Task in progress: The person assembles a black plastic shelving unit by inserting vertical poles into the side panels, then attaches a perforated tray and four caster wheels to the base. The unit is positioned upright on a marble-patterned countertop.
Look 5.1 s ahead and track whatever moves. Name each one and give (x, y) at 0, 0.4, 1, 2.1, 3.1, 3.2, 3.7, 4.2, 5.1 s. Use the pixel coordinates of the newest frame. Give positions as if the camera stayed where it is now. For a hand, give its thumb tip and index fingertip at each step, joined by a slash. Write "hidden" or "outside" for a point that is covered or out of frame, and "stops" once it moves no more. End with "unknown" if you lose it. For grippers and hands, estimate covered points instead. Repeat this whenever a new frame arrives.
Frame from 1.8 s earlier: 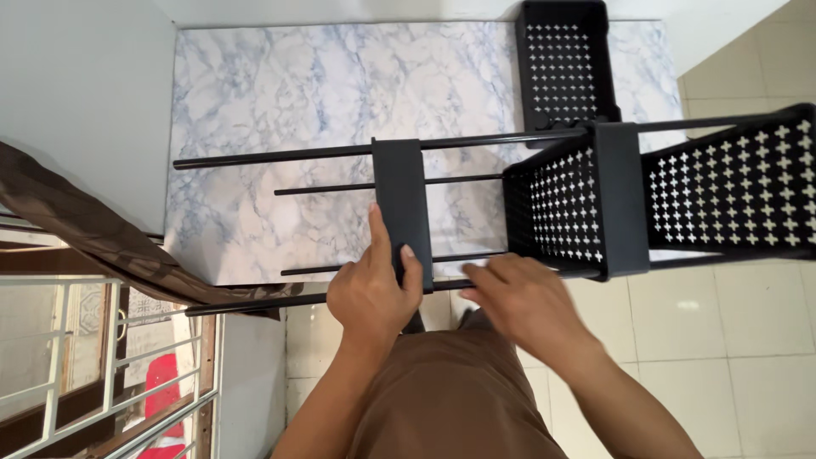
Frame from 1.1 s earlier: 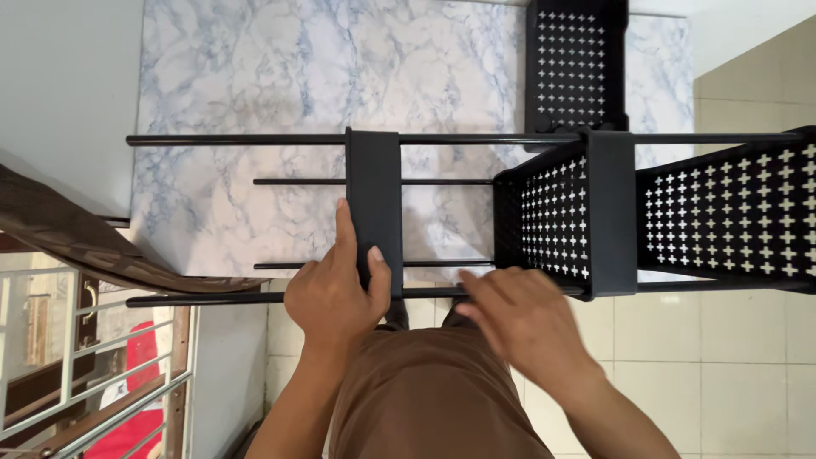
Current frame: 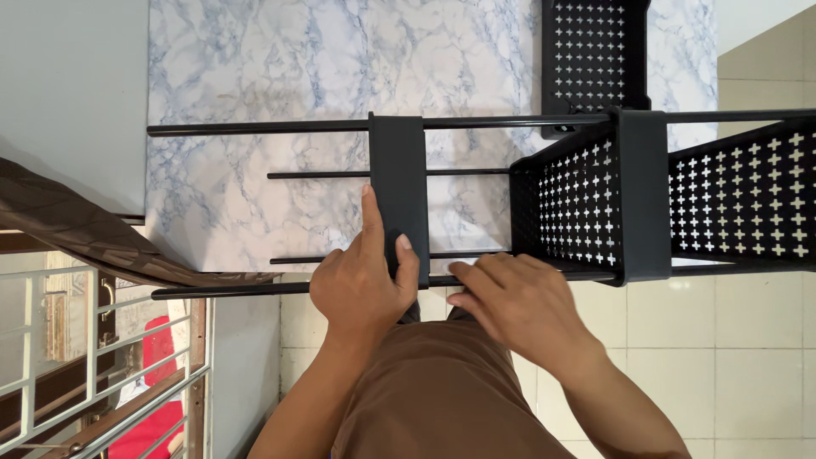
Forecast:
black plastic shelving unit: (555, 204) (546, 200) (544, 200) (549, 198) (554, 200) (555, 200) (562, 201) (668, 236) (717, 241)
left hand: (396, 236)/(365, 186) (397, 237)/(364, 187) (397, 237)/(364, 187) (396, 236)/(363, 186) (395, 237)/(364, 187) (396, 236)/(364, 186) (398, 237)/(366, 188) (487, 254)/(467, 209) (539, 253)/(520, 206)
right hand: (450, 300)/(460, 271) (429, 294)/(445, 282) (434, 301)/(440, 270) (450, 291)/(452, 267) (507, 286)/(513, 258) (506, 281)/(515, 268) (533, 288)/(539, 256) (625, 314)/(632, 297) (575, 318)/(583, 299)

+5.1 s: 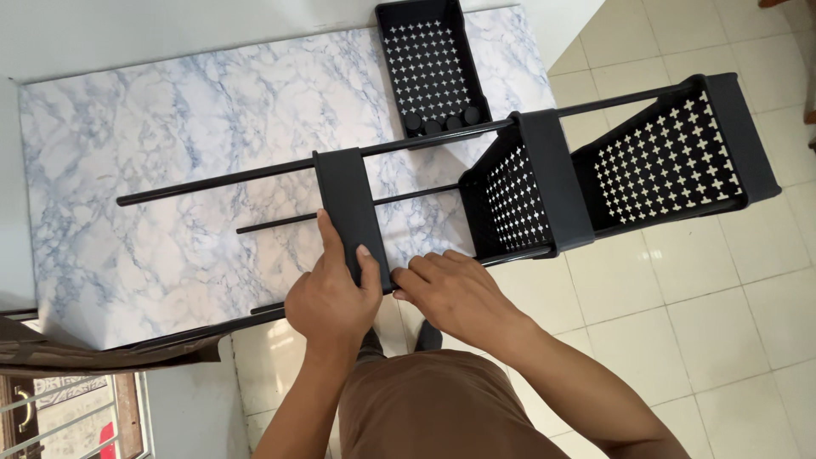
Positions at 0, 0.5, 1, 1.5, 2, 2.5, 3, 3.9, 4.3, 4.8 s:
right hand: (397, 298)/(403, 279) (407, 300)/(405, 274) (468, 272)/(480, 256) (452, 288)/(455, 253) (396, 295)/(400, 276) (412, 297)/(413, 266) (438, 280)/(455, 273) (472, 269)/(486, 260) (421, 301)/(418, 266) (398, 291)/(406, 284)

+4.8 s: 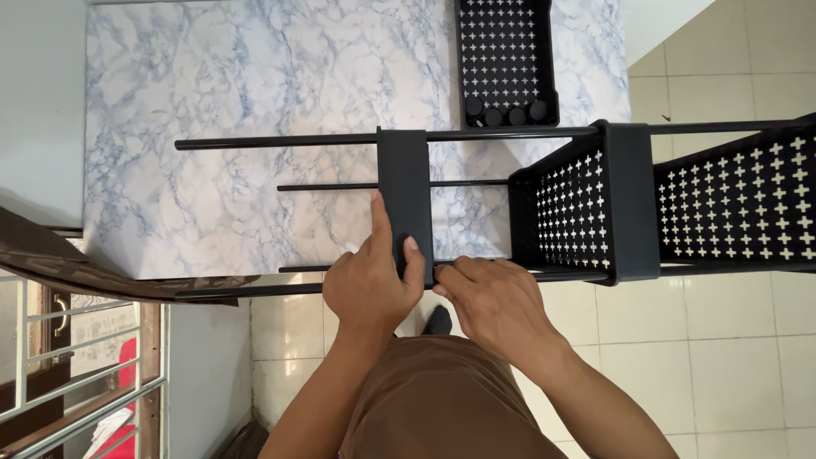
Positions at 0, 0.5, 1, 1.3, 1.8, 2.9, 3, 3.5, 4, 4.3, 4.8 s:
black plastic shelving unit: (551, 208) (553, 209) (558, 208) (561, 209) (563, 209) (561, 212) (560, 211) (562, 208) (561, 206) (563, 210) (568, 210)
right hand: (438, 288)/(447, 283) (479, 289)/(480, 258) (498, 284)/(505, 266) (515, 286)/(522, 254) (520, 287)/(526, 260) (443, 300)/(445, 267) (436, 298)/(442, 270) (452, 291)/(452, 260) (480, 285)/(493, 273) (503, 287)/(515, 262) (525, 283)/(540, 272)

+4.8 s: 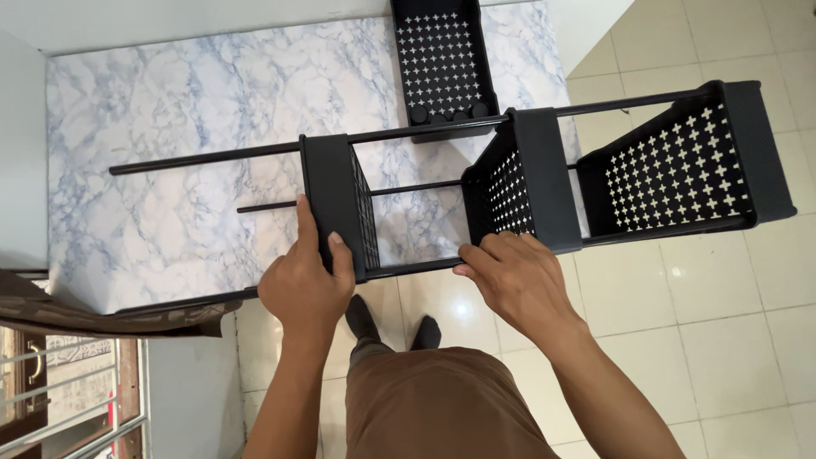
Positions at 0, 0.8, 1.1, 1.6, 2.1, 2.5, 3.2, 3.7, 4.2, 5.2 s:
black plastic shelving unit: (485, 194) (480, 181) (470, 162) (487, 175) (493, 183) (495, 201) (497, 204) (347, 211) (222, 198) (213, 154)
left hand: (329, 235)/(302, 196) (381, 274)/(327, 235) (382, 258)/(330, 219) (381, 253)/(326, 204) (365, 220)/(323, 143) (368, 194)/(334, 118) (344, 237)/(298, 197) (112, 355)/(39, 316) (43, 365)/outside (44, 282)/outside
right hand: (455, 269)/(467, 256) (455, 260)/(466, 246) (459, 241)/(469, 226) (463, 248)/(466, 220) (465, 226)/(463, 198) (509, 172)/(510, 147) (516, 191)/(554, 128) (269, 202)/(274, 110) (133, 189)/(94, 119) (143, 119)/(119, 64)

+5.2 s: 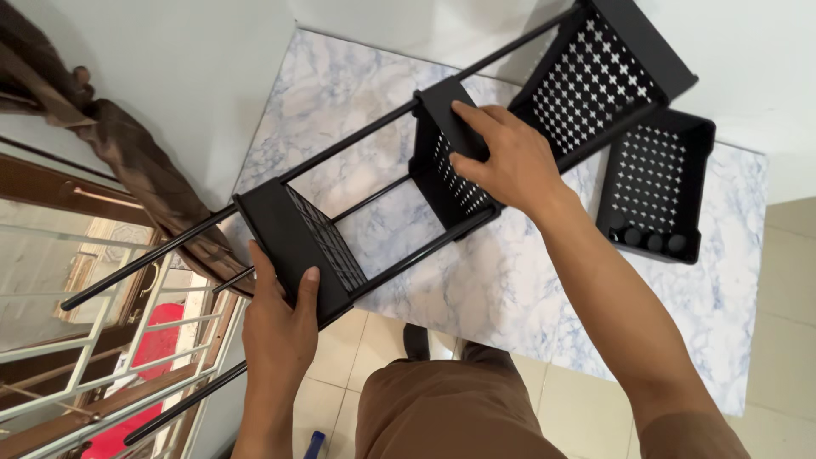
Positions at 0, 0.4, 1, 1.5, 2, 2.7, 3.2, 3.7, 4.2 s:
black plastic shelving unit: (427, 179) (429, 170) (422, 168) (422, 168) (422, 168) (422, 168) (422, 168) (422, 168) (442, 164)
black perforated tray: (655, 182) (655, 182) (655, 182) (655, 182) (659, 179) (566, 272) (483, 318) (439, 346) (441, 373)
left hand: (314, 273)/(248, 246) (340, 264)/(267, 232) (452, 283)/(455, 262) (600, 252)/(596, 236) (602, 224)/(600, 210) (501, 309)/(500, 293) (418, 362)/(409, 332) (385, 384)/(385, 357) (387, 416)/(382, 386)
right hand: (457, 161)/(460, 106) (475, 158)/(492, 117) (580, 242)/(578, 228) (682, 269)/(698, 252) (688, 257)/(692, 241) (589, 336)/(601, 302) (504, 386)/(516, 347) (490, 381)/(495, 375) (488, 208)/(508, 139)

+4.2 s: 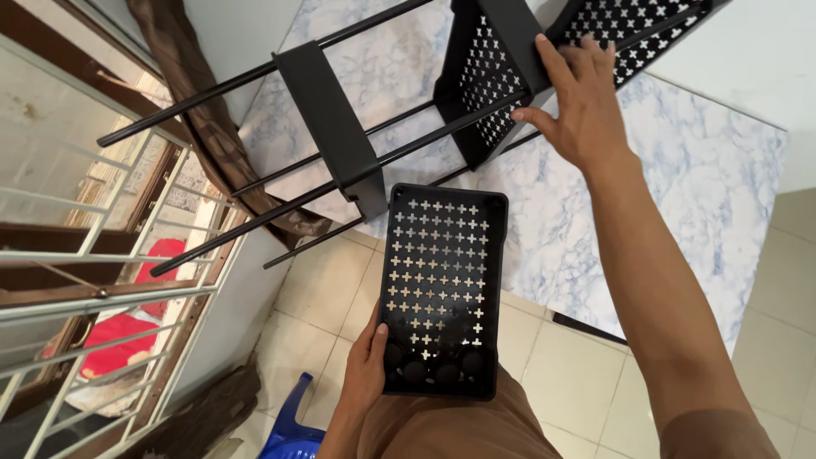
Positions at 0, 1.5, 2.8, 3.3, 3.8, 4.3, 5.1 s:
black plastic shelving unit: (465, 89) (680, 166) (571, 144) stops
black perforated tray: (441, 291) (454, 281) (340, 128) (327, 133) (320, 120) stops
black caster wheel: (473, 363) (473, 363) (379, 223) (386, 207) (404, 220) (382, 225) (373, 226)
left hand: (384, 324)/(382, 300) (397, 309)/(395, 292) (288, 149)/(290, 137) (276, 156)/(273, 146) (303, 171)/(297, 151) (290, 180)/(290, 159) (311, 200)/(313, 173)
right hand: (511, 118)/(543, 38) (725, 217)/(790, 191) (355, 205)/(360, 175) (353, 177)/(362, 153) (376, 184)/(388, 161) (350, 191)/(361, 168) (334, 189)/(341, 170)

